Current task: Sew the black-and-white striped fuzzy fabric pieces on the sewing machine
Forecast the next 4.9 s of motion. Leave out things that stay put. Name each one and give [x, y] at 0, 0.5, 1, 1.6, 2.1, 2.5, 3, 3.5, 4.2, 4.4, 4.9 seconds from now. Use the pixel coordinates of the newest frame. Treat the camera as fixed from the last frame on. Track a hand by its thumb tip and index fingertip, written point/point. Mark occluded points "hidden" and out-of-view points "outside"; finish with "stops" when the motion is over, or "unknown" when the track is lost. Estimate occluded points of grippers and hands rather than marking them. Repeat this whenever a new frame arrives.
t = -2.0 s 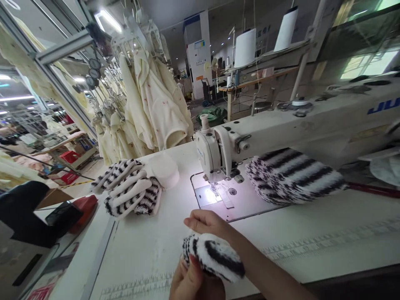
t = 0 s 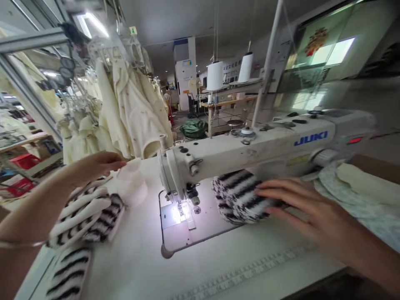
black-and-white striped fuzzy piece: [245, 190] [257, 188] [179, 297] [171, 260] [174, 259] [177, 252] [176, 238] [172, 238] [172, 230] [171, 221] [169, 209]
thin white lining piece: hidden [170, 240] [156, 242] hidden hidden hidden hidden hidden hidden hidden hidden
right hand: [267, 205]/[258, 198] [268, 178]/[261, 184] unknown

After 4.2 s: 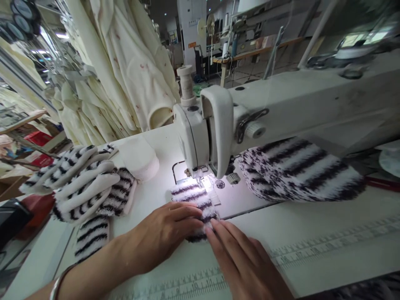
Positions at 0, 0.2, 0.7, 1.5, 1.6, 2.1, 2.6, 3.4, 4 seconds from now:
black-and-white striped fuzzy piece: [195, 208] [193, 199] [188, 185] [192, 196] [195, 196] [195, 203] [196, 195] [187, 184] [178, 170]
left hand: [193, 229]/[205, 230] [191, 216]/[202, 217] [186, 197]/[198, 195] [184, 201]/[194, 203] [188, 203]/[198, 202] [193, 210]/[203, 205] [200, 217]/[205, 219] [203, 216]/[212, 205] [187, 190]/[196, 186]
right hand: [225, 255]/[206, 230] [224, 237]/[203, 216] [223, 213]/[200, 197] [225, 213]/[203, 200] [226, 208]/[203, 198] [222, 207]/[204, 204] [275, 234]/[231, 211] [235, 217]/[209, 200] [245, 226]/[211, 202]

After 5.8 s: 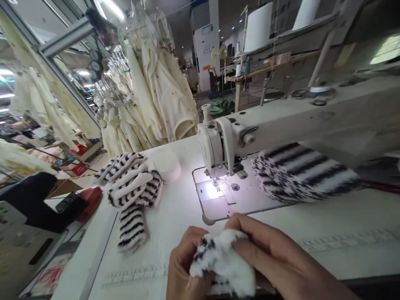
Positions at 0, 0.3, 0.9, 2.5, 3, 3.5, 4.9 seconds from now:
black-and-white striped fuzzy piece: [222, 260] [213, 261] [202, 230] [128, 222] stops
black-and-white striped fuzzy piece: hidden hidden hidden [310, 161] [333, 155] [244, 250] [232, 220]
thin white lining piece: hidden hidden hidden [180, 161] [234, 210] [228, 206] hidden
left hand: [213, 251]/[216, 254] [197, 261]/[218, 246] [194, 228]/[214, 235] [179, 158]/[174, 164] [288, 238]/[290, 238] [236, 222]/[234, 215] [218, 201]/[223, 193]
right hand: [222, 217]/[228, 239] [197, 209]/[210, 228] [206, 208]/[209, 217] unknown

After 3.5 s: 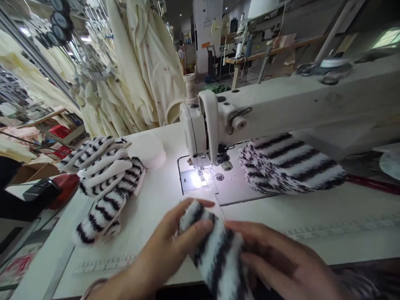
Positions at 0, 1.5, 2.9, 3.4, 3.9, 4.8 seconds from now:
black-and-white striped fuzzy piece: [216, 250] [209, 215] [195, 199] [196, 194] [193, 180] [188, 177]
left hand: [211, 219]/[211, 209] [197, 193]/[204, 185] [189, 210]/[193, 210] [193, 214]/[206, 215] [189, 190]/[200, 191] [192, 182]/[199, 178]

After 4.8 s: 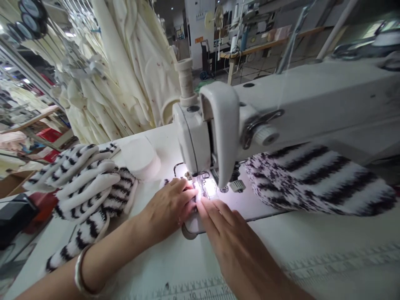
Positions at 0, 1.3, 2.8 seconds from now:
black-and-white striped fuzzy piece: [186, 193] [202, 205] [182, 177]
left hand: [191, 199]/[200, 194] [199, 215]/[206, 204] [191, 200]/[203, 194]
right hand: [222, 229]/[199, 203] [248, 215]/[210, 204] [230, 208]/[209, 201]

